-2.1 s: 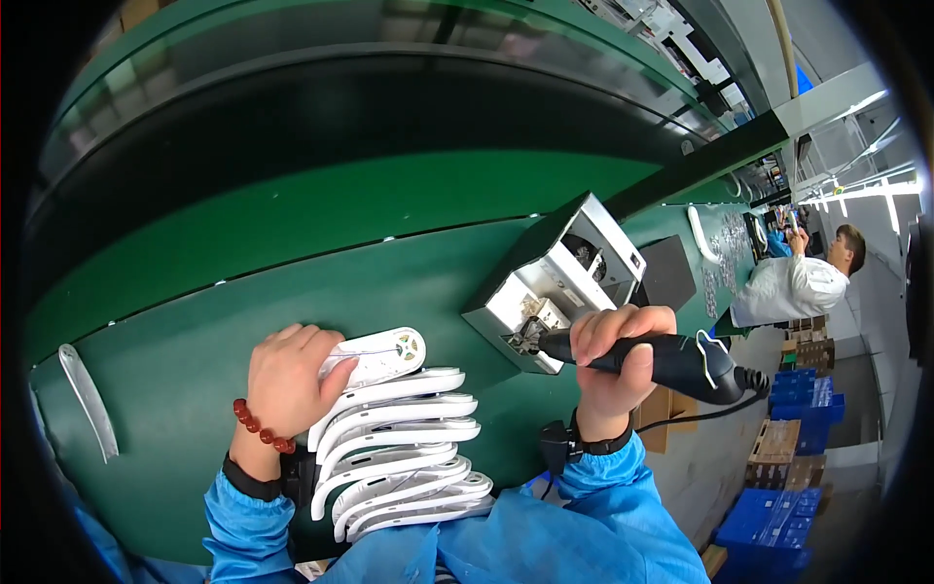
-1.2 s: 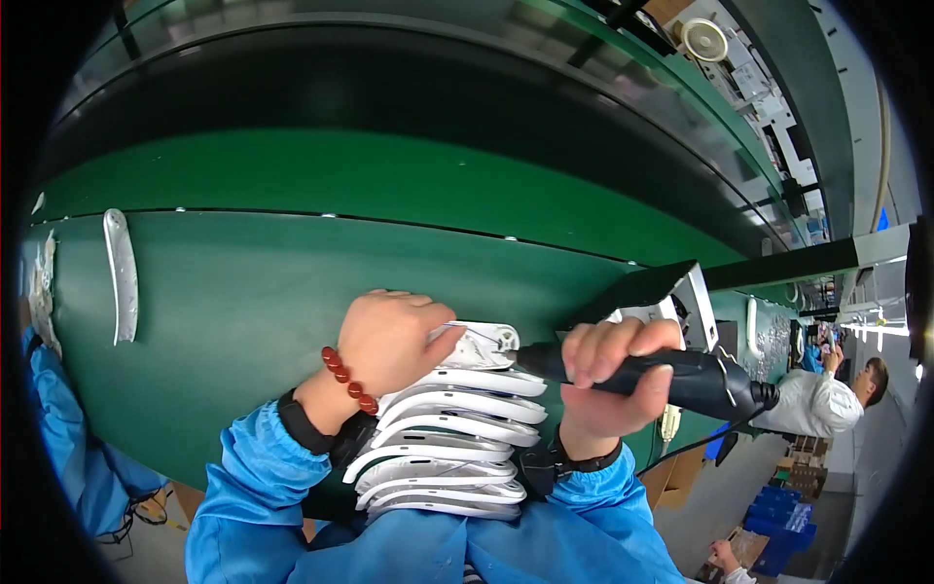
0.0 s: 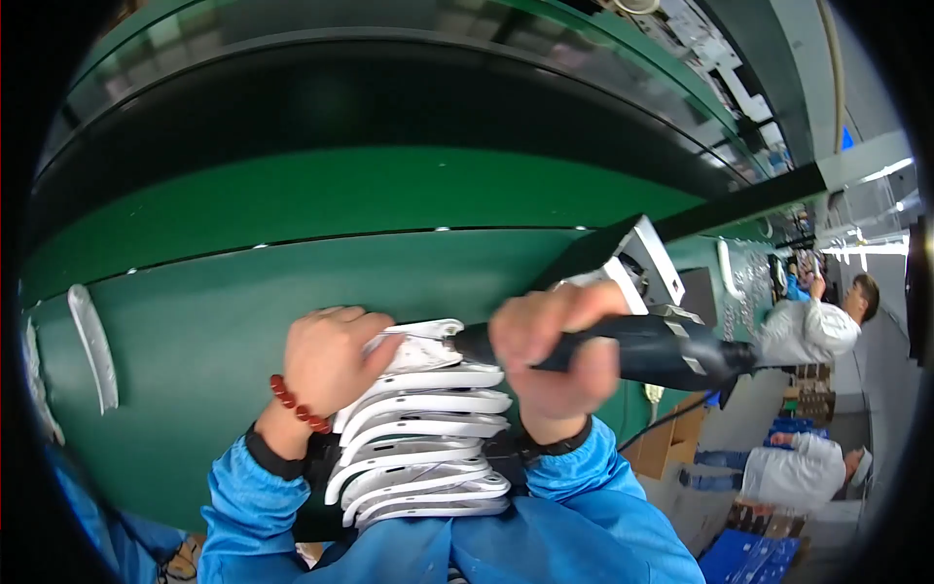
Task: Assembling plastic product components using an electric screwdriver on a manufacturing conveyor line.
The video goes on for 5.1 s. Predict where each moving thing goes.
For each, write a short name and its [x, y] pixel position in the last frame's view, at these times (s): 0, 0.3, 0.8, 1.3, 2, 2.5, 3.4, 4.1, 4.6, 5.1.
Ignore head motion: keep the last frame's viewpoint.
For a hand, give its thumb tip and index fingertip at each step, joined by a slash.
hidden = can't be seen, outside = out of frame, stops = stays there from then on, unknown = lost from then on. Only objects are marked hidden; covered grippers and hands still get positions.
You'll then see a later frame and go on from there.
black electric screwdriver: [613, 347] [698, 368] [689, 363] [648, 360] [575, 309] [574, 302] [572, 305] [561, 297] [634, 396] [705, 381]
curved white plastic housing: [409, 347] [432, 340] [443, 341] [419, 345] [396, 340] [388, 346] [385, 348] [380, 349] [375, 312] [400, 154]
left hand: [393, 341]/[384, 332] [386, 340]/[378, 329] [382, 337]/[376, 329] [390, 359]/[404, 340] [397, 356]/[403, 341] [397, 358]/[403, 340] [398, 360]/[402, 341] [400, 360]/[401, 343] [370, 312]/[374, 296] [395, 418]/[394, 395]
right hand: [613, 349]/[574, 321] [724, 360]/[704, 341] [697, 358]/[685, 336] [664, 360]/[643, 326] [557, 291]/[554, 274] [560, 284]/[552, 268] [554, 289]/[548, 272] [531, 280]/[531, 269] [640, 408]/[631, 361] [708, 372]/[702, 352]

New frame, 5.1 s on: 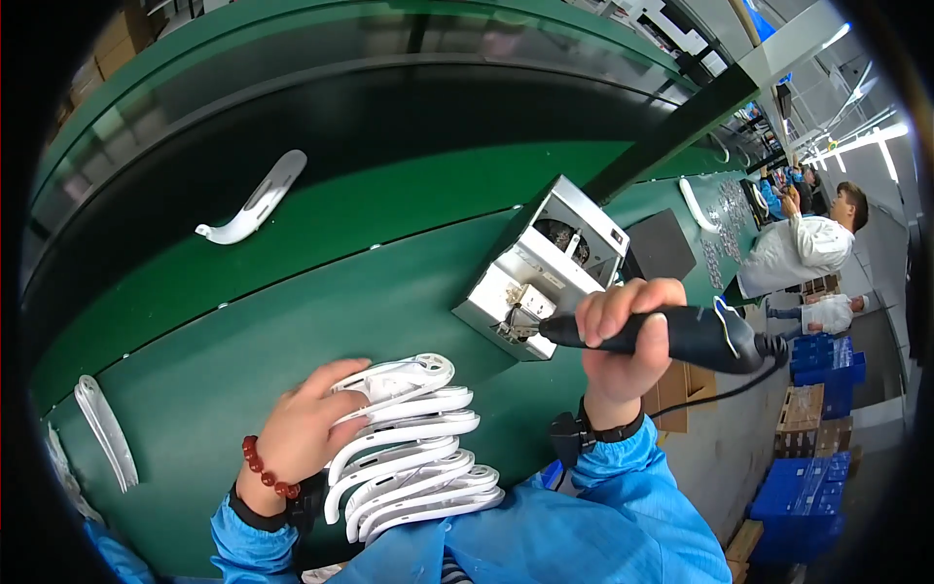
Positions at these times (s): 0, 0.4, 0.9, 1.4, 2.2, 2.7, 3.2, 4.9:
black electric screwdriver: [657, 333] [637, 320] [622, 305] [499, 298] [489, 292] [539, 308] [642, 313] [518, 354]
left hand: [368, 432]/[362, 411] [356, 413]/[334, 390] [372, 400]/[356, 354] [376, 401]/[362, 360] [374, 403]/[360, 362] stops
right hand: [656, 323]/[646, 302] [626, 303]/[623, 290] [606, 287]/[602, 278] [475, 287]/[471, 270] [461, 276]/[461, 267] [519, 296]/[511, 284] [649, 298]/[635, 283] [524, 359]/[506, 327]

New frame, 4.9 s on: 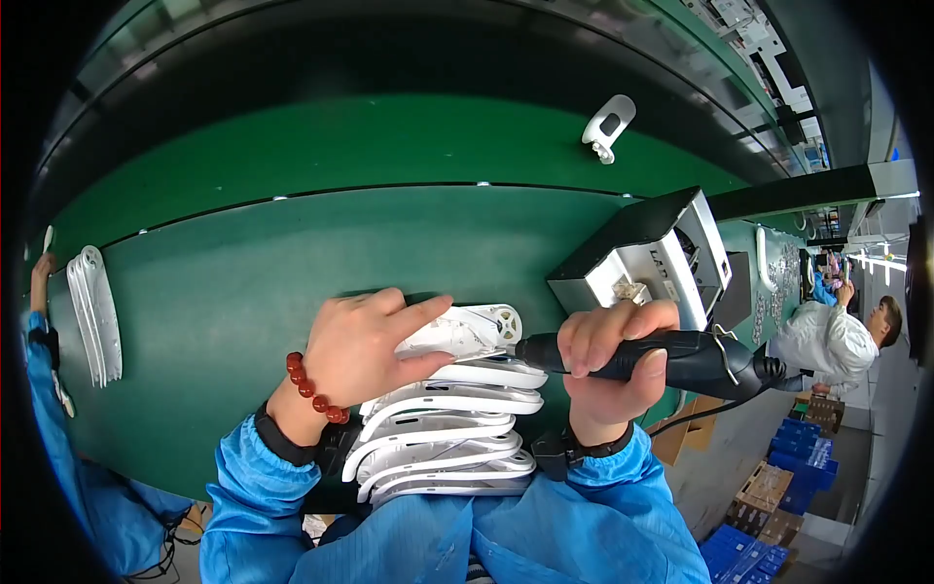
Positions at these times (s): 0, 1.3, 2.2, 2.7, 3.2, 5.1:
black electric screwdriver: [649, 358] [711, 382] [736, 360] [626, 338] [612, 322] [620, 310]
curved white plastic housing: [457, 333] [490, 331] [500, 330] [437, 341] stops
left hand: [431, 356]/[444, 303] [432, 360]/[442, 307] [411, 356]/[435, 302] [436, 360]/[444, 305] stops
right hand: [660, 366]/[638, 324] [748, 389]/[711, 365] [749, 356]/[737, 331] [626, 344]/[606, 297] [611, 316]/[592, 286] [606, 295]/[599, 272]

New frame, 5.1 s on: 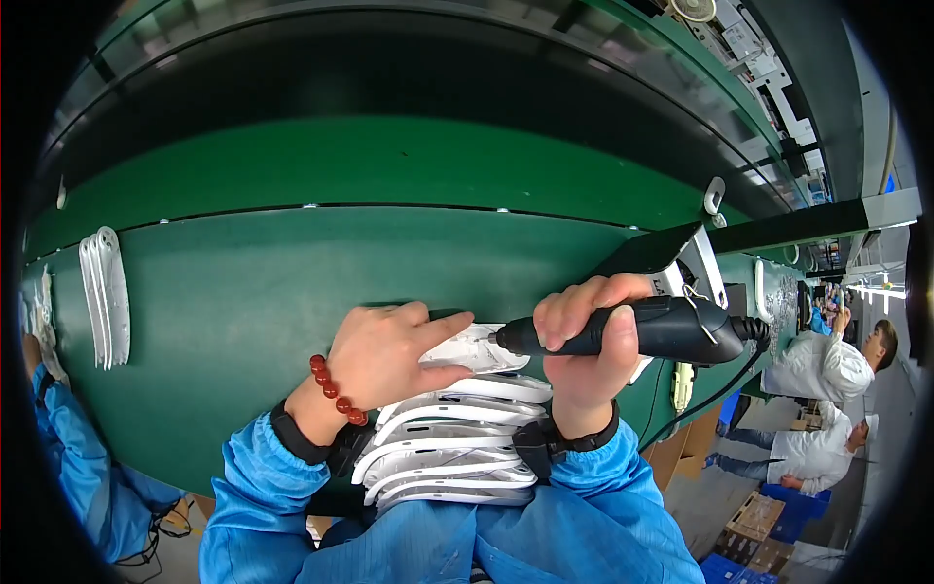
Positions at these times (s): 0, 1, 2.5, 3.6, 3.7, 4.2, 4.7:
black electric screwdriver: [628, 330] [581, 389] [735, 376] [663, 358] [657, 361] [655, 386] [663, 359]
curved white plastic housing: [467, 349] [495, 356] [535, 116] stops
curved white plastic housing: [467, 388] [467, 388] [480, 365] [465, 368] [464, 369] [470, 373] [479, 374]
left hand: [457, 370]/[463, 322] [414, 345]/[428, 293] [443, 380]/[459, 339] [475, 399]/[500, 364] [478, 396]/[491, 377] [479, 393]/[485, 367] [474, 406]/[476, 372]
right hand: [616, 316]/[610, 297] [526, 359]/[555, 345] [723, 357]/[717, 343] [697, 341]/[667, 331] [694, 342]/[661, 332] [675, 389]/[638, 358] [652, 345]/[647, 329]

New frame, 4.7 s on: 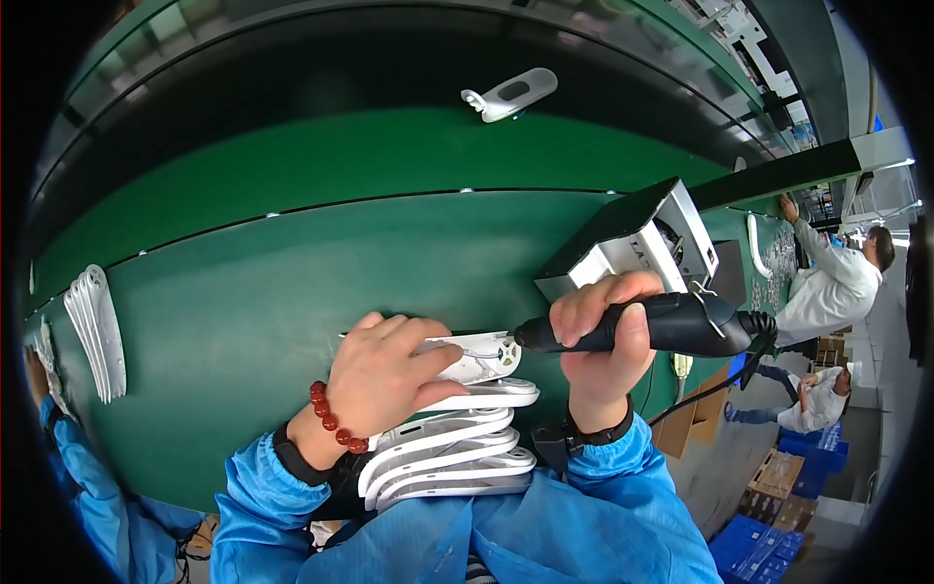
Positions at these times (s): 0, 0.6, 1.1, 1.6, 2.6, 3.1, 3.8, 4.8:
black electric screwdriver: [642, 326] [632, 313] [735, 346] [727, 337] [617, 365] [609, 359] [735, 346] [726, 360]
right hand: [627, 311]/[621, 294] [607, 299]/[595, 289] [765, 341]/[746, 321] [741, 323]/[727, 304] [624, 381]/[600, 335] [605, 375]/[586, 333] [757, 337]/[739, 316] [725, 362]/[716, 323]

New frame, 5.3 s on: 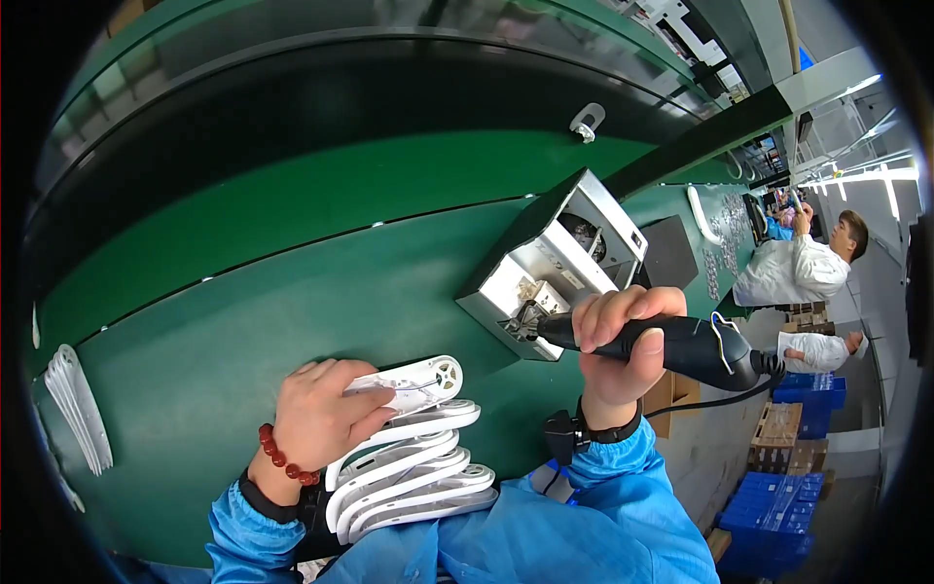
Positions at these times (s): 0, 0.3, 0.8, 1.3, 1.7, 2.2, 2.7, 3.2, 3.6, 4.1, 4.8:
black electric screwdriver: [654, 342] [654, 332] [617, 400] [557, 439] [550, 449] [521, 466] [522, 467] [538, 440] [575, 406] [565, 396] [606, 467]
curved white plastic housing: [401, 387] [402, 386] [404, 385] [398, 388] [391, 382] [391, 382] [391, 382] [396, 385] [404, 383] [403, 386] [370, 351]
left hand: [382, 414]/[384, 397] [383, 414]/[384, 398] [386, 414]/[385, 398] [382, 417]/[381, 401] [402, 416]/[382, 386] [392, 408]/[395, 396] [385, 409]/[391, 391] [393, 410]/[389, 357] [384, 419]/[380, 360] [383, 420]/[379, 362] [359, 397]/[346, 334]
right hand: [656, 342]/[643, 308] [656, 325]/[642, 298] [583, 419]/[592, 364] [501, 452]/[529, 397] [617, 517]/[601, 436] [581, 541]/[568, 459] [575, 534]/[556, 451] [588, 489]/[558, 406] [580, 426]/[563, 374] [560, 409]/[544, 369] [526, 467]/[565, 436]

